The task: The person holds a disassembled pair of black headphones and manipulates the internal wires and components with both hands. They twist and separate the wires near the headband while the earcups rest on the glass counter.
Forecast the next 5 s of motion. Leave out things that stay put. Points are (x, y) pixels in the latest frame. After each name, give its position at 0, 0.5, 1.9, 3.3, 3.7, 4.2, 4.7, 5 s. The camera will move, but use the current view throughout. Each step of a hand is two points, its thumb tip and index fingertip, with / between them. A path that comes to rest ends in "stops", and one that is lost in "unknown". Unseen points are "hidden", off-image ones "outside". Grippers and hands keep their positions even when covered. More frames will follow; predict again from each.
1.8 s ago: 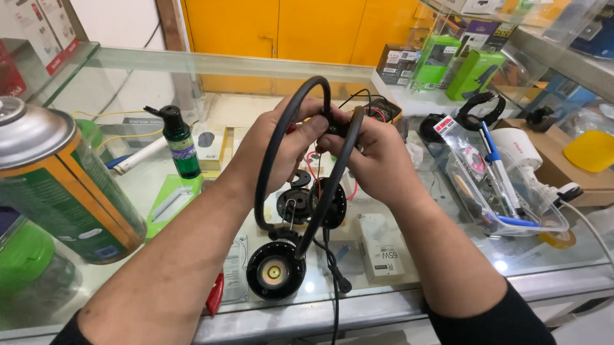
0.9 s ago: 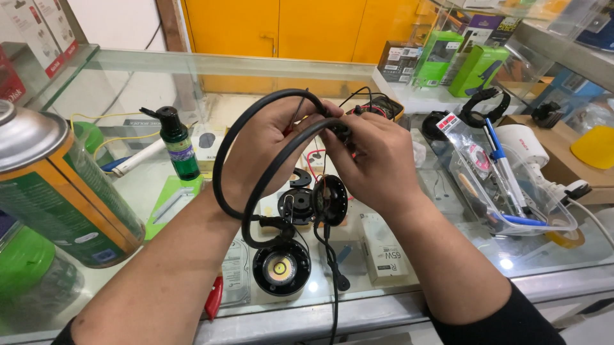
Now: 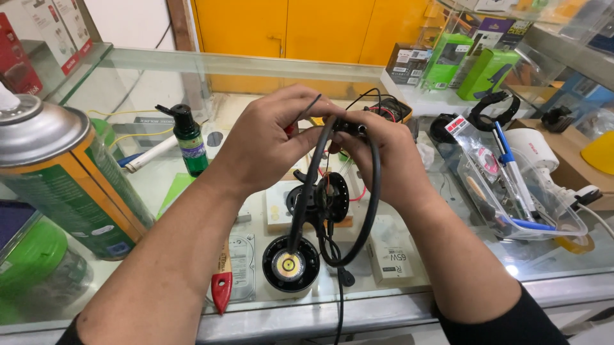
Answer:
disassembled black headphones: (314, 171) (362, 169) (311, 171) (290, 171) (295, 155) (298, 156) (317, 148) (310, 145)
small red-handled screwdriver: (298, 120) (301, 120) (288, 107) (294, 110) (304, 118) (332, 128) (331, 120) (329, 120)
left hand: (325, 129)/(345, 112) (329, 128)/(345, 120) (315, 112)/(333, 102) (329, 117)/(324, 124) (305, 147)/(299, 132) (333, 143)/(333, 132) (328, 124)/(331, 135) (328, 124)/(332, 131)
right hand: (337, 136)/(330, 119) (338, 134)/(337, 159) (330, 131)/(333, 111) (341, 135)/(342, 148) (355, 119)/(356, 141) (361, 113)/(367, 129) (371, 105)/(362, 107) (371, 107)/(362, 107)

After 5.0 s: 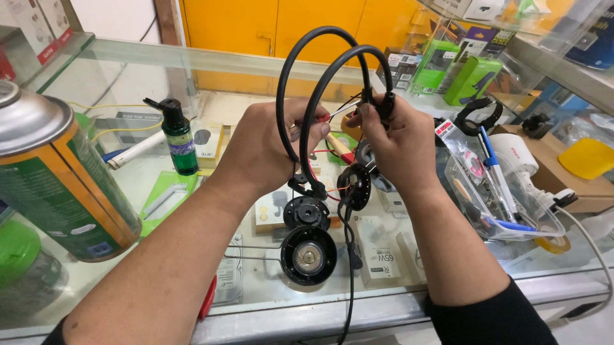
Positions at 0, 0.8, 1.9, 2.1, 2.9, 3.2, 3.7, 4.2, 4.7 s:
disassembled black headphones: (304, 144) (301, 140) (285, 150) (285, 150) (281, 155) (282, 152) (281, 152) (276, 153) (273, 145)
small red-handled screwdriver: (325, 119) (332, 109) (319, 124) (318, 123) (308, 128) (315, 124) (320, 128) (310, 129) (307, 131)
left hand: (324, 123)/(328, 130) (325, 122)/(318, 116) (317, 133)/(306, 145) (315, 122)/(310, 160) (306, 128)/(307, 164) (315, 128)/(304, 147) (318, 131)/(312, 165) (307, 127)/(312, 151) (302, 133)/(315, 154)
right hand: (366, 107)/(358, 108) (369, 106)/(361, 107) (361, 111)/(350, 107) (359, 112)/(349, 108) (351, 111)/(343, 116) (350, 112)/(339, 113) (350, 114)/(342, 110) (347, 117)/(339, 117) (347, 115)/(334, 114)

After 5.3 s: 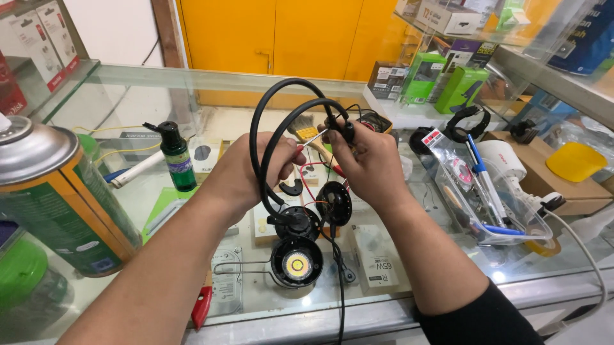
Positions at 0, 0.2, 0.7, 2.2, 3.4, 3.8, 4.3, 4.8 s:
small red-handled screwdriver: (300, 147) (298, 147) (297, 148) (304, 151) (306, 152) (294, 163) (310, 149) (303, 154)
left hand: (298, 145)/(302, 171) (304, 157)/(297, 154) (305, 156)/(300, 153) (303, 162)/(309, 159) (300, 158)/(315, 169) (295, 159)/(309, 176) (302, 159)/(290, 173) (301, 162)/(313, 156)
right hand: (335, 132)/(325, 132) (335, 133)/(325, 132) (334, 132)/(324, 129) (335, 135)/(326, 134) (334, 138)/(325, 137) (331, 137)/(322, 142) (332, 139)/(325, 145) (325, 144)/(317, 150)

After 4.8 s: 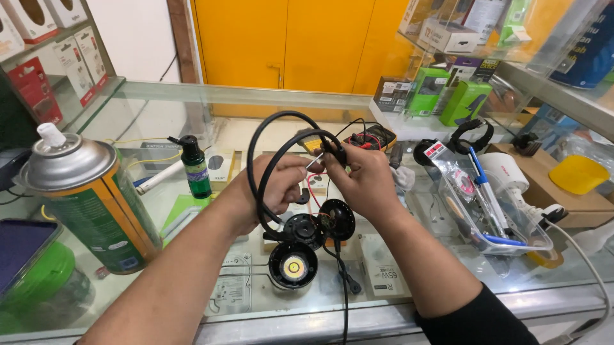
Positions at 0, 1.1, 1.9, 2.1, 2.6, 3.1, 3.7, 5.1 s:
disassembled black headphones: (266, 177) (269, 174) (267, 178) (280, 181) (287, 186) (325, 197) (306, 192) (299, 188)
small red-handled screwdriver: (310, 165) (315, 152) (274, 152) (277, 149) (280, 157) (280, 157) (280, 157) (310, 177)
left hand: (307, 173)/(319, 167) (294, 164)/(307, 162) (297, 153)/(300, 133) (302, 157)/(308, 140) (299, 155)/(307, 151) (302, 162)/(308, 161) (302, 160)/(305, 150) (303, 174)/(311, 172)
right hand: (330, 156)/(323, 161) (334, 152)/(326, 147) (315, 159)/(323, 145) (310, 164)/(315, 152) (310, 170)/(320, 165) (302, 179)/(309, 167) (299, 173)/(296, 167) (331, 163)/(321, 165)

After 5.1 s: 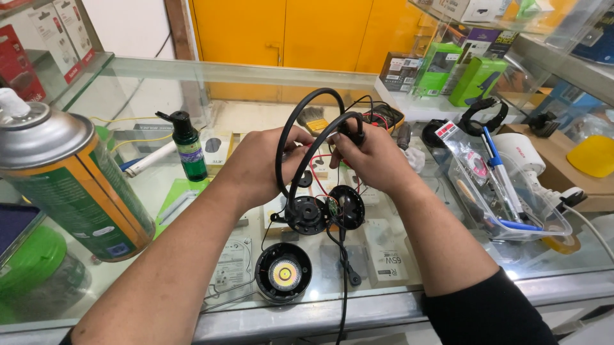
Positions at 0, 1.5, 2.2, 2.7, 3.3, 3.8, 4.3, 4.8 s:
disassembled black headphones: (302, 168) (282, 156) (297, 154) (295, 163) (285, 165) (321, 180) (307, 172) (303, 174)
small red-handled screwdriver: (315, 156) (306, 139) (313, 141) (316, 143) (304, 146) (300, 153) (308, 150) (300, 158)
left hand: (308, 153)/(316, 151) (300, 142)/(297, 144) (303, 144)/(297, 155) (306, 140)/(303, 163) (295, 144)/(291, 168) (299, 149)/(293, 177) (308, 154)/(317, 151) (296, 159)/(297, 193)
right hand: (338, 141)/(326, 143) (336, 140)/(337, 154) (339, 142)/(339, 155) (345, 137)/(342, 154) (338, 141)/(337, 161) (325, 146)/(316, 137) (330, 142)/(318, 135) (326, 149)/(314, 145)

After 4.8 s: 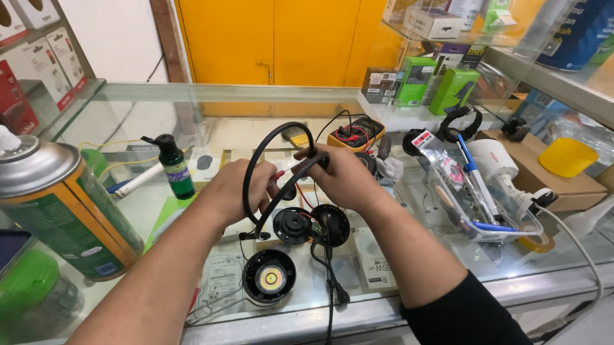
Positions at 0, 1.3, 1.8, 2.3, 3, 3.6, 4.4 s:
disassembled black headphones: (286, 189) (286, 188) (287, 190) (275, 190) (248, 181) (238, 183) (236, 183)
small red-handled screwdriver: (281, 173) (286, 172) (270, 164) (270, 163) (266, 162) (263, 161) (260, 159)
left hand: (277, 175)/(280, 207) (278, 177)/(279, 182) (281, 172)/(281, 172) (298, 169)/(294, 164) (292, 162)/(288, 158) (280, 165)/(279, 166) (284, 168)/(283, 167)
right hand: (306, 164)/(295, 160) (310, 164)/(299, 159) (302, 167)/(303, 159) (290, 178)/(297, 160) (291, 174)/(295, 182) (278, 175)/(289, 183) (279, 174)/(284, 183)

